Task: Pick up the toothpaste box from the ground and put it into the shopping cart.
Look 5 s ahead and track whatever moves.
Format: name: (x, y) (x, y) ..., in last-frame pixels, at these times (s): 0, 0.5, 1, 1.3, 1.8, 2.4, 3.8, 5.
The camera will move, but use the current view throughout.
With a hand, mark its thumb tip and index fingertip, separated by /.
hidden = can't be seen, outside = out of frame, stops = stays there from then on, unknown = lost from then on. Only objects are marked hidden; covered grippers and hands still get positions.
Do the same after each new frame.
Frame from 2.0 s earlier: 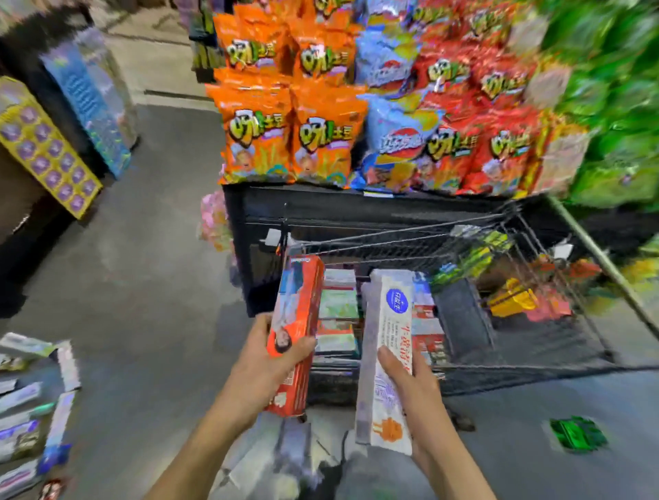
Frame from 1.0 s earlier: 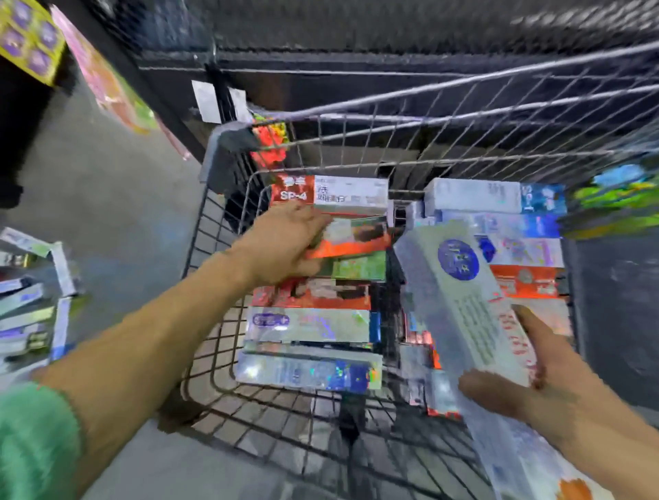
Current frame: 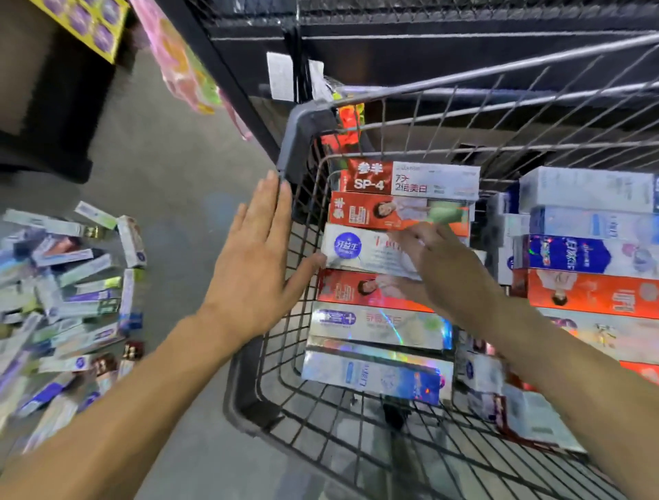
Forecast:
white and maroon SP-4 toothpaste box: (106, 377) (106, 377) (106, 377) (106, 377) (106, 377) (106, 377) (103, 378) outside
white and maroon SP-4 toothpaste box: (129, 361) (129, 361) (129, 361) (129, 361) (129, 361) (129, 361) (98, 339) outside
left hand: (320, 251)/(280, 184) (315, 246)/(280, 180) (240, 250)/(223, 205) (12, 376)/(5, 344) outside (87, 394)/(67, 396) (111, 375)/(94, 380) outside
right hand: (400, 290)/(406, 236) (388, 267)/(399, 205) (290, 250)/(292, 199) (40, 324)/(55, 266) outside (93, 374)/(83, 361) (102, 357)/(101, 336) outside

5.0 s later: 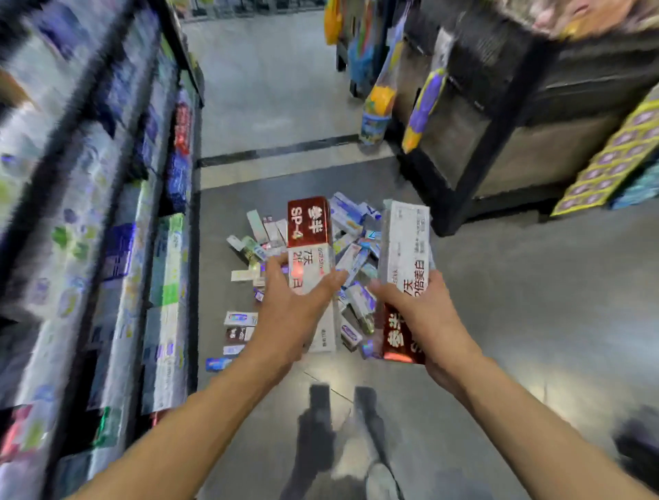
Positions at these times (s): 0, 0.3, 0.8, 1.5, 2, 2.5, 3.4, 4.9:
white and maroon SP-4 toothpaste box: (311, 270) outside hidden hidden outside outside outside hidden
white and maroon SP-4 toothpaste box: (404, 280) hidden hidden hidden hidden outside outside hidden
left hand: (341, 273)/(306, 258) outside unknown
right hand: (364, 286)/(385, 278) outside unknown

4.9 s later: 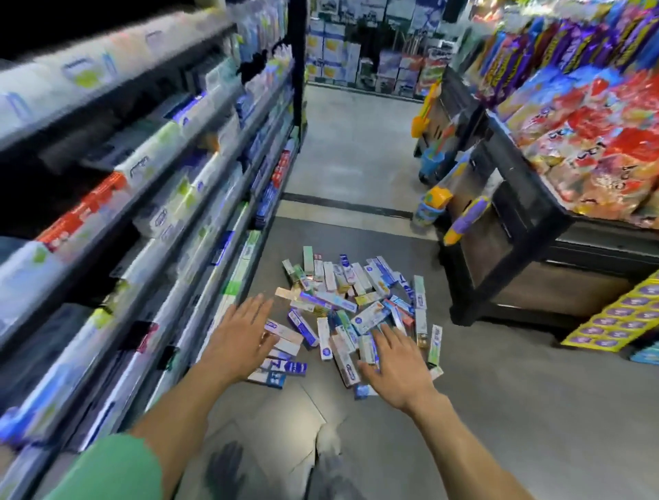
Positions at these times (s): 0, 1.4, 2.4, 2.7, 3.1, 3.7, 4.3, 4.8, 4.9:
white and teal SP-1 toothpaste box: (264, 377) (264, 377) (259, 377) (264, 362) (294, 306) (376, 196) (520, 329) outside outside
light blue Crest toothpaste box: hidden (250, 354) (308, 349) (310, 339) (324, 295) (435, 194) (627, 430) hidden hidden
left hand: (277, 333)/(268, 296) (241, 369)/(231, 360) (260, 362)/(255, 374) (266, 349)/(258, 354) (307, 297)/(297, 295) (401, 190)/(382, 181) (546, 342)/(552, 306) outside unknown
right hand: (357, 355)/(373, 323) (254, 362)/(260, 352) (303, 365)/(309, 358) (303, 353)/(310, 345) (311, 303)/(320, 301) (410, 199)/(424, 205) (561, 397)/(592, 430) unknown

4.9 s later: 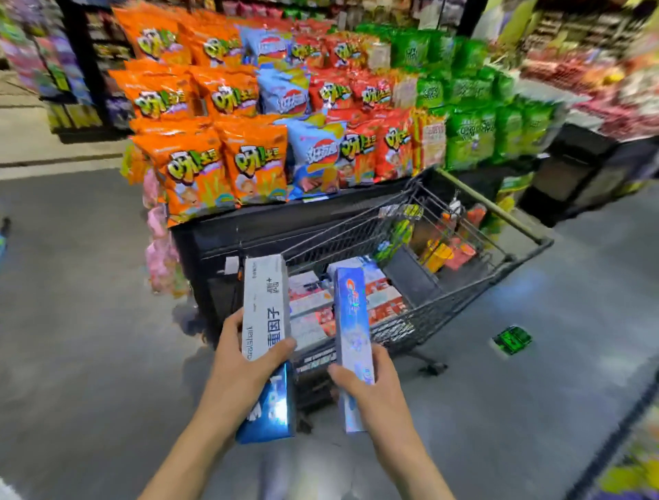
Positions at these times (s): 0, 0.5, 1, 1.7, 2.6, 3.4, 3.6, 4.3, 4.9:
white and teal SP-1 toothpaste box: (267, 348) (383, 281) (354, 277) (357, 314) (349, 318) stops
light blue Crest toothpaste box: (353, 345) (450, 280) (400, 268) (401, 332) stops
left hand: (291, 346)/(264, 311) (397, 286)/(375, 268) (366, 285)/(350, 270) (367, 323)/(354, 301) (361, 324)/(345, 305) stops
right hand: (332, 376)/(345, 354) (443, 299)/(443, 286) (416, 275)/(408, 264) (408, 325)/(398, 325) (393, 326)/(394, 330) (400, 325)/(385, 337) (402, 326)/(382, 335) (396, 332)/(390, 335) (395, 335)/(389, 330)

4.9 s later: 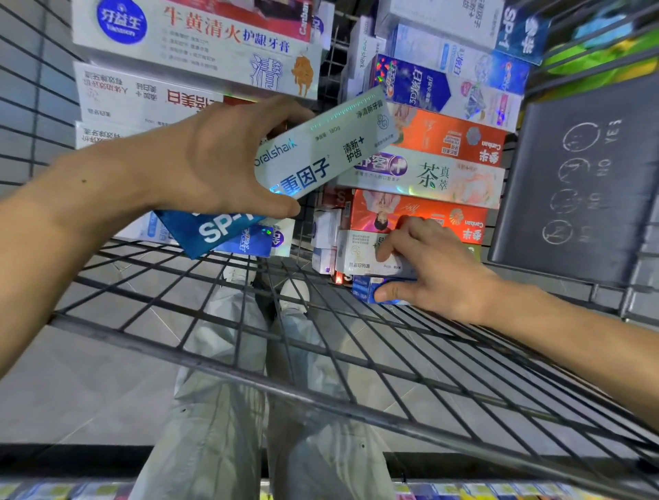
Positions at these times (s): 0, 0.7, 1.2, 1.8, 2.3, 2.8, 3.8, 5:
white and teal SP-1 toothpaste box: (276, 173) (242, 185) (208, 229) (193, 215) hidden hidden hidden hidden
light blue Crest toothpaste box: (396, 292) (416, 291) (416, 291) (416, 291) hidden hidden hidden hidden
left hand: (299, 209)/(319, 117) (258, 229)/(282, 133) (179, 255)/(222, 196) (175, 229)/(190, 145) unknown
right hand: (373, 294)/(382, 259) (373, 229)/(398, 212) (338, 168)/(360, 124) (330, 164)/(356, 97) unknown

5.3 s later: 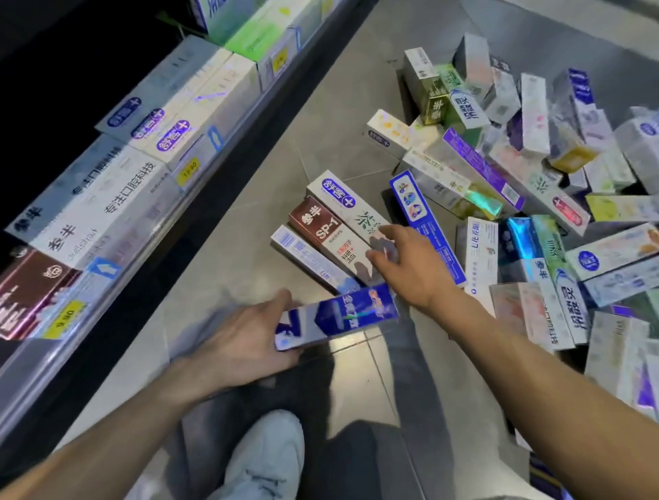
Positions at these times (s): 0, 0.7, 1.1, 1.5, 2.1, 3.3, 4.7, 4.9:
dark blue and white Crest toothpaste box: (319, 322) (265, 255) (268, 273) (273, 230) hidden hidden hidden hidden
white and red-brown SP-1 toothpaste box: (338, 242) (341, 252) (343, 262) (400, 257) hidden hidden hidden hidden
left hand: (303, 349)/(287, 318) (279, 266)/(262, 267) (289, 277)/(265, 278) (308, 237)/(271, 238) unknown
right hand: (369, 250)/(381, 228) (343, 281)/(381, 254) (342, 295)/(376, 276) (390, 281)/(438, 272) unknown

